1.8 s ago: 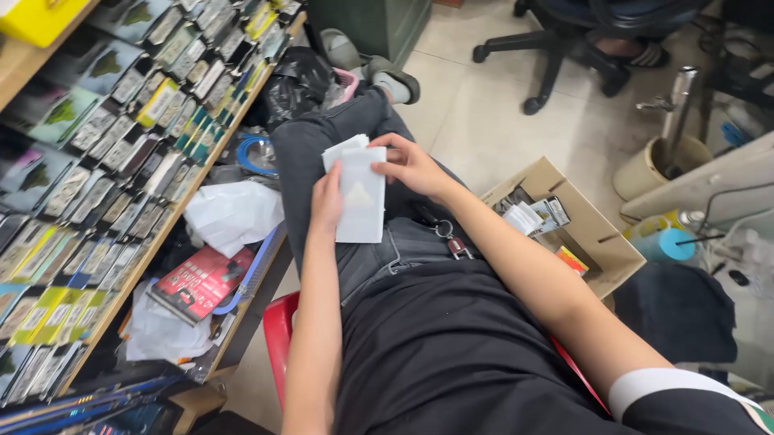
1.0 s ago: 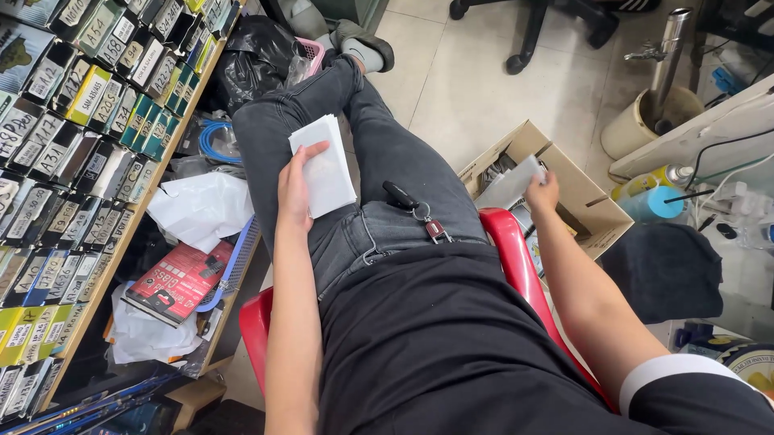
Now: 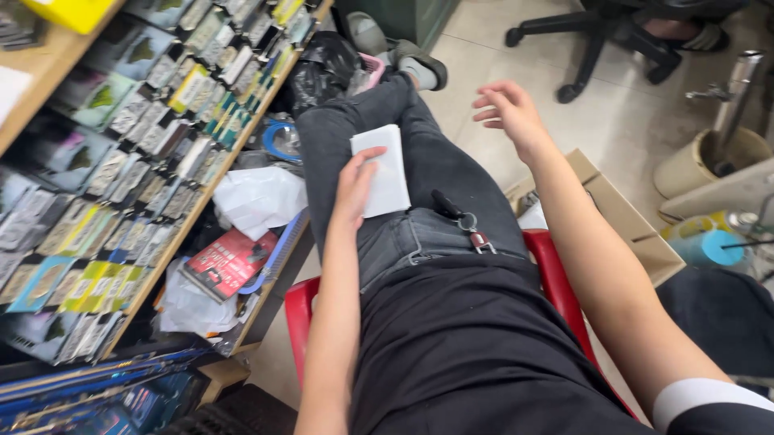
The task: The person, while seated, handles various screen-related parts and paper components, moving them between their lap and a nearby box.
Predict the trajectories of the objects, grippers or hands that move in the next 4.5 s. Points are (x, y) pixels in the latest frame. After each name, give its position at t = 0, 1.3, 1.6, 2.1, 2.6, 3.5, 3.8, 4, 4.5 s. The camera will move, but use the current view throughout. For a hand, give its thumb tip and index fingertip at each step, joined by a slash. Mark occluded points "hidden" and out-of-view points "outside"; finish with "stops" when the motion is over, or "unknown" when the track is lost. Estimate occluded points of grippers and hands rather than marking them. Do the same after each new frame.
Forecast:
white paper sleeve: hidden (400, 171) (405, 166) (402, 162) (394, 164) (380, 171) stops
black screen protector with gold logo: hidden hidden (427, 124) (434, 110) (429, 118) (398, 122) (397, 122) (405, 130) (407, 130)
left hand: (375, 169)/(384, 151) (402, 165)/(394, 160) (406, 168)/(398, 164) (394, 164)/(393, 160) (387, 159)/(391, 159) (375, 154)/(380, 154) (375, 155)/(381, 154) (385, 157)/(388, 155) (384, 159)/(387, 156)
right hand: (487, 91)/(480, 92) (415, 132)/(412, 135) (433, 111)/(430, 115) (436, 98)/(438, 114) (439, 93)/(440, 113) (391, 163)/(375, 143) (393, 159)/(379, 155) (420, 116)/(411, 102) (395, 170)/(376, 146)

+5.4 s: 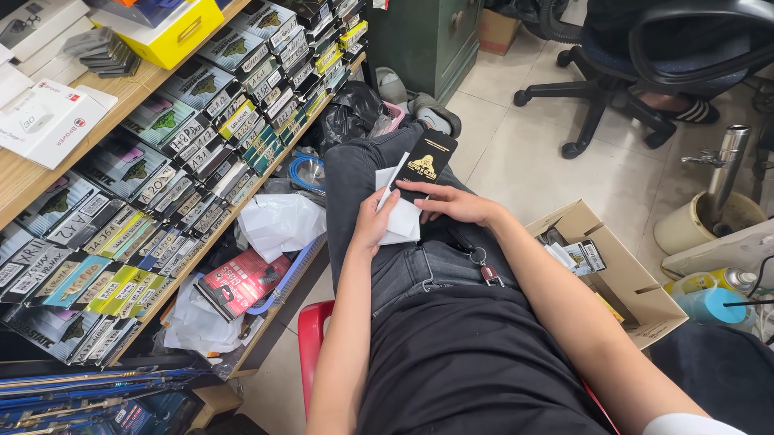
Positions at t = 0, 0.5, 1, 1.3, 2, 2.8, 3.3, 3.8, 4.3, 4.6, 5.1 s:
white paper sleeve: (402, 204) (402, 204) (403, 205) (407, 206) (405, 206) (398, 201) (403, 203) (402, 205) (411, 210) (408, 209) (412, 216)
black screen protector with gold logo: (423, 167) (420, 163) (424, 166) (428, 168) (428, 168) (414, 160) (420, 163) (423, 166) (432, 175) (431, 170) (436, 179)
right hand: (413, 203)/(397, 183) (431, 171)/(419, 164) (413, 198)/(400, 173) (422, 175)/(410, 162) (415, 196)/(401, 182) (417, 207)/(402, 190) (435, 168)/(431, 147) (411, 207)/(395, 186) (438, 160)/(451, 132) (413, 207)/(398, 188) (447, 159)/(451, 132)

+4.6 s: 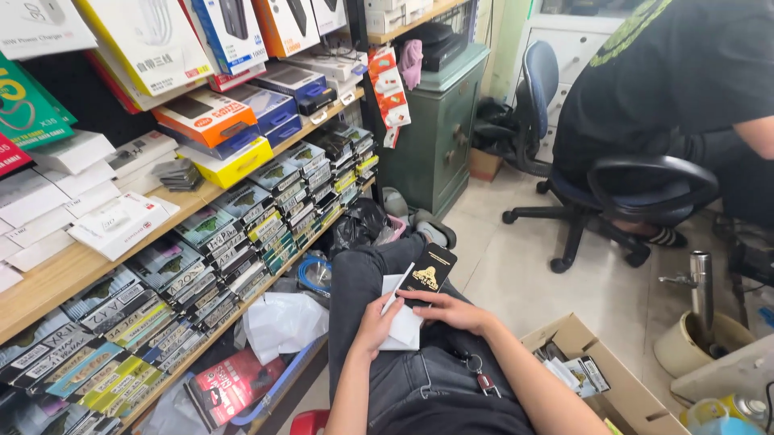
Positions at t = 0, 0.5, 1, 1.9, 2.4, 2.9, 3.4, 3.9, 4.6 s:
right hand: (409, 310)/(396, 292) (439, 269)/(443, 246) (416, 303)/(399, 292) (416, 311)/(401, 297) (429, 277)/(423, 261) (414, 298)/(410, 266) (428, 275)/(421, 256) (414, 307)/(403, 283) (433, 276)/(441, 248)

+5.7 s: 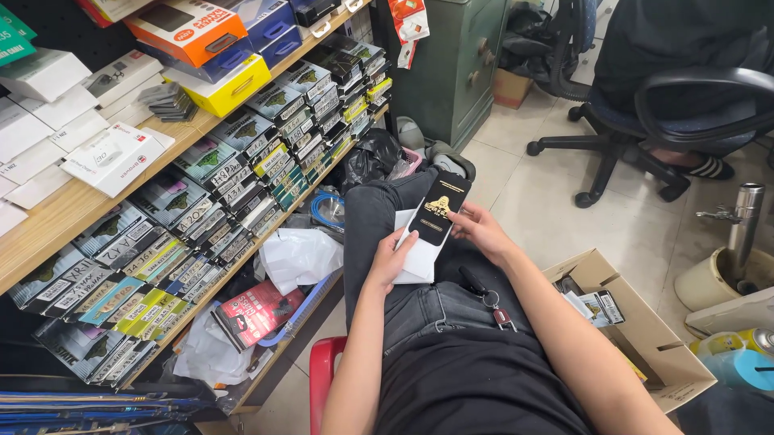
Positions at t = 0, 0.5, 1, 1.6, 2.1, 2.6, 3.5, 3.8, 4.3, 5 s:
white paper sleeve: (421, 250) (420, 261) (424, 256) (425, 259) (424, 259) (418, 261) (533, 208) (596, 273) (562, 315) hidden
black screen protector with gold logo: (439, 208) (430, 222) (464, 187) (443, 214) (437, 214) hidden hidden hidden hidden hidden
right hand: (446, 214)/(443, 205) (435, 224)/(431, 219) (466, 198)/(470, 195) (450, 213)/(446, 200) (449, 216)/(446, 202) (440, 225)/(435, 221) (571, 200)/(571, 198) (632, 275)/(633, 276) (573, 325)/(577, 322) (542, 208)/(538, 208)

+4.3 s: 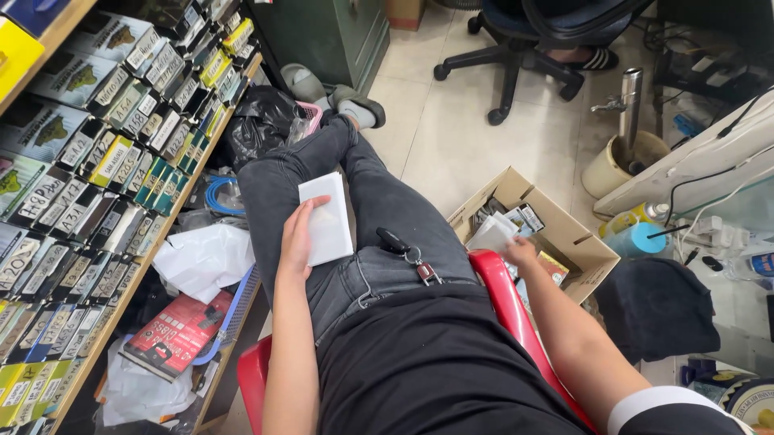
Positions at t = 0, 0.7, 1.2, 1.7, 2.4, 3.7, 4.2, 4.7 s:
stack of white paper sleeves: (327, 220) (327, 223) (333, 226) (325, 238) (324, 233) (325, 230) stops
white paper sleeve: hidden hidden hidden (338, 204) (339, 213) (331, 215) (328, 220) (322, 220)
black screen protector with gold logo: hidden hidden hidden hidden hidden (355, 169) (344, 180) (334, 177)
left hand: (311, 203)/(332, 198) (316, 217)/(328, 202) (332, 219)/(331, 199) (329, 212)/(314, 193) (339, 213)/(337, 208) (326, 210)/(330, 208) (325, 209)/(328, 207) (316, 209)/(322, 204)
right hand: (504, 242)/(507, 238) (446, 143)/(444, 142) (352, 184)/(349, 175) (353, 174)/(348, 162) (354, 173)/(353, 178) (368, 142)/(371, 161) (360, 162)/(369, 130) (322, 221)/(303, 206)

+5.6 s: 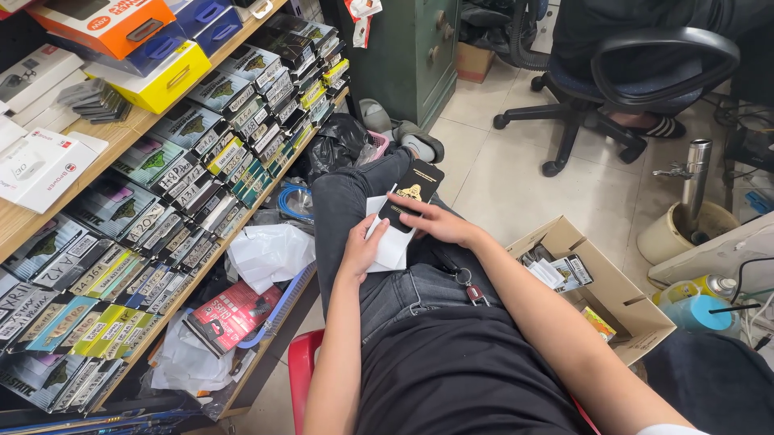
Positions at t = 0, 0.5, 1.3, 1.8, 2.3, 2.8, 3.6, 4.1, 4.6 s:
stack of white paper sleeves: (386, 238) (387, 239) (384, 237) (381, 235) (378, 234) (386, 239) (393, 234) (395, 231) (409, 227)
white paper sleeve: (392, 231) (395, 232) (390, 230) (388, 227) (383, 226) (395, 237) (399, 231) (403, 231) (415, 225)
black screen protector with gold logo: (411, 195) (413, 196) (408, 192) (402, 190) (395, 183) (404, 191) (407, 178) (415, 180) (428, 180)
left hand: (390, 221)/(393, 220) (393, 220)/(395, 219) (388, 220)/(390, 218) (385, 214)/(389, 213) (378, 214)/(380, 212) (390, 216)/(384, 216) (390, 215)/(395, 212) (395, 214)/(400, 221) (407, 211)/(412, 221)
right hand: (396, 218)/(385, 196) (413, 191)/(408, 169) (399, 216)/(384, 203) (409, 196)/(402, 176) (402, 217)/(387, 214) (410, 177)/(403, 162) (392, 200)/(379, 196) (406, 180)/(400, 167) (436, 180)/(438, 159)

